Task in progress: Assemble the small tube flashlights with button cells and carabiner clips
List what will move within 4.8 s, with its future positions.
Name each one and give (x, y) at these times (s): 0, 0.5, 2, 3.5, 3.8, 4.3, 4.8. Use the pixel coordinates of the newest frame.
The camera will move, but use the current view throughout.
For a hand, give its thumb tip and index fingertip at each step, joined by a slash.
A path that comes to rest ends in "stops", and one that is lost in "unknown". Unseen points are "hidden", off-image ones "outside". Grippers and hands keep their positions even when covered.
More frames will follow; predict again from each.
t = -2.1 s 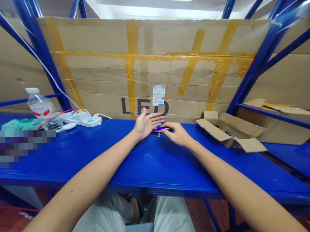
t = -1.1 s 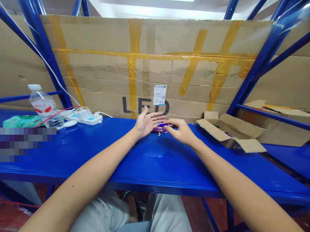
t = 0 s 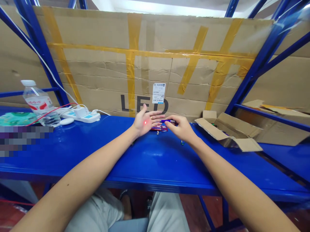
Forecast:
blue tube flashlight: (166, 121) (167, 122) (155, 125) (157, 123) (157, 123) (157, 123) hidden
green tube flashlight: hidden hidden (133, 141) (149, 135) (156, 131) (168, 129) (168, 129)
left hand: (146, 104)/(162, 113) (146, 104)/(163, 113) (154, 124)/(153, 125) (152, 127)/(153, 126) (158, 125)/(155, 124) (153, 136)/(153, 137) (159, 131)/(159, 131)
right hand: (166, 122)/(164, 122) (166, 123)/(163, 123) (161, 123)/(158, 125) unknown

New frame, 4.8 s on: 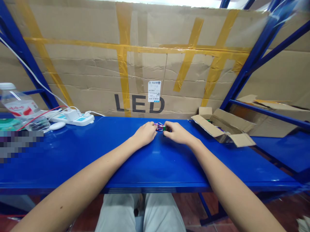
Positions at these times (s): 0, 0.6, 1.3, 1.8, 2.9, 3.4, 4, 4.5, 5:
left hand: (156, 132)/(156, 131) (157, 133)/(160, 135) (156, 136)/(156, 137) (161, 132)/(161, 134) (152, 138)/(154, 140) (157, 130)/(158, 132) (160, 133)/(161, 134) (161, 133)/(164, 133) (149, 138)/(149, 138)
right hand: (166, 132)/(166, 132) (168, 132)/(168, 132) (166, 136)/(163, 134) (164, 137)/(160, 137) (164, 137)/(160, 136) (164, 137)/(160, 135) (165, 135)/(162, 135) (160, 136)/(159, 136) (162, 136)/(158, 135)

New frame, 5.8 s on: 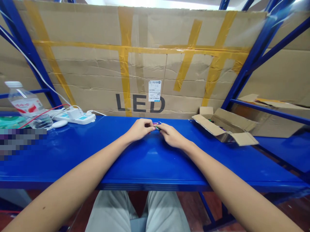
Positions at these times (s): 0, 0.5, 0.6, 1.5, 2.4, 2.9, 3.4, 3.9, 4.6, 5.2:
green tube flashlight: (157, 128) (160, 130) (161, 130) (162, 131) (160, 130) (163, 130) (162, 131) (164, 128) (153, 121) (154, 129)
green carabiner clip: hidden hidden hidden hidden hidden hidden hidden hidden (181, 138) (167, 137)
left hand: (156, 129)/(153, 131) (155, 131)/(154, 136) (156, 130)/(154, 136) (156, 131)/(160, 133) (157, 130)/(158, 132) (156, 130)/(158, 133) (155, 131)/(160, 133) (161, 131)/(164, 119) (158, 130)/(158, 113) (157, 131)/(161, 125)
right hand: (161, 131)/(151, 128) (161, 131)/(159, 131) (161, 131)/(160, 132) (159, 133)/(163, 131) (158, 128)/(160, 135) (160, 132)/(160, 131) (161, 132)/(163, 132) (159, 122)/(161, 126) (173, 122)/(177, 126) (169, 141)/(167, 139)

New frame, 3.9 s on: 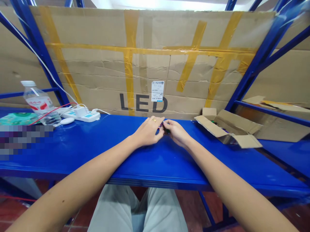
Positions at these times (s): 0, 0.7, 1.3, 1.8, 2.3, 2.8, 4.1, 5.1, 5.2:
green tube flashlight: (165, 128) (155, 120) (155, 129) (156, 128) (156, 127) (160, 127) (159, 127) (154, 132) (153, 133)
green carabiner clip: hidden (182, 139) (168, 137) (162, 131) (159, 128) (163, 125) (165, 130) hidden hidden
left hand: (162, 131)/(165, 120) (159, 130)/(160, 113) (158, 131)/(162, 125) (158, 129)/(158, 133) (159, 126)/(155, 129) (160, 126)/(158, 131) (156, 124)/(154, 125) (140, 108)/(156, 116) (141, 108)/(157, 117)
right hand: (160, 122)/(162, 126) (174, 123)/(178, 126) (170, 141)/(168, 139) (159, 133)/(155, 128) (159, 131)/(153, 126) (162, 126)/(160, 126) (160, 132)/(159, 129) (156, 134)/(156, 136) (156, 135)/(156, 137)

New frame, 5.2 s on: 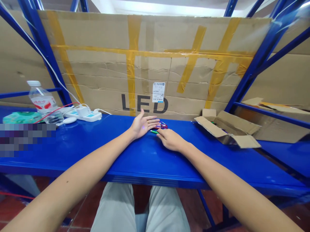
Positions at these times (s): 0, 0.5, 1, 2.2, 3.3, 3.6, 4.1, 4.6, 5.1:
green tube flashlight: (155, 132) (155, 131) (156, 130) (155, 130) (157, 128) (157, 129) (158, 131) (158, 117) (158, 119)
left hand: (143, 108)/(158, 117) (145, 108)/(159, 118) (142, 107)/(157, 116) (141, 106)/(155, 114) (141, 107)/(156, 115) (141, 107)/(156, 115) (150, 112)/(156, 117) (156, 118)/(156, 117) (153, 119)/(154, 119)
right hand: (157, 134)/(157, 137) (157, 134)/(156, 136) (158, 133)/(156, 135) (158, 133)/(156, 134) (160, 130)/(157, 131) (159, 132)/(156, 131) (160, 132)/(154, 131) (162, 119)/(159, 117) (164, 120)/(162, 119)

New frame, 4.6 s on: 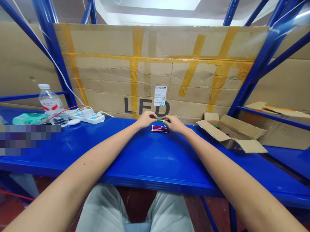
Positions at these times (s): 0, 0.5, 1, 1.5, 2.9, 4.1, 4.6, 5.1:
left hand: (157, 120)/(158, 120) (155, 122)/(156, 122) (154, 124)/(156, 125) (145, 125)/(145, 124) (151, 125)/(151, 124) (161, 130)/(162, 129) (162, 129)/(162, 132) (157, 136)/(158, 136)
right hand: (163, 122)/(160, 120) (165, 123)/(163, 122) (163, 124)/(161, 125) (177, 129)/(174, 128) (173, 127)/(170, 127) (162, 130)/(165, 132) (163, 131)/(164, 132) (165, 134)/(167, 135)

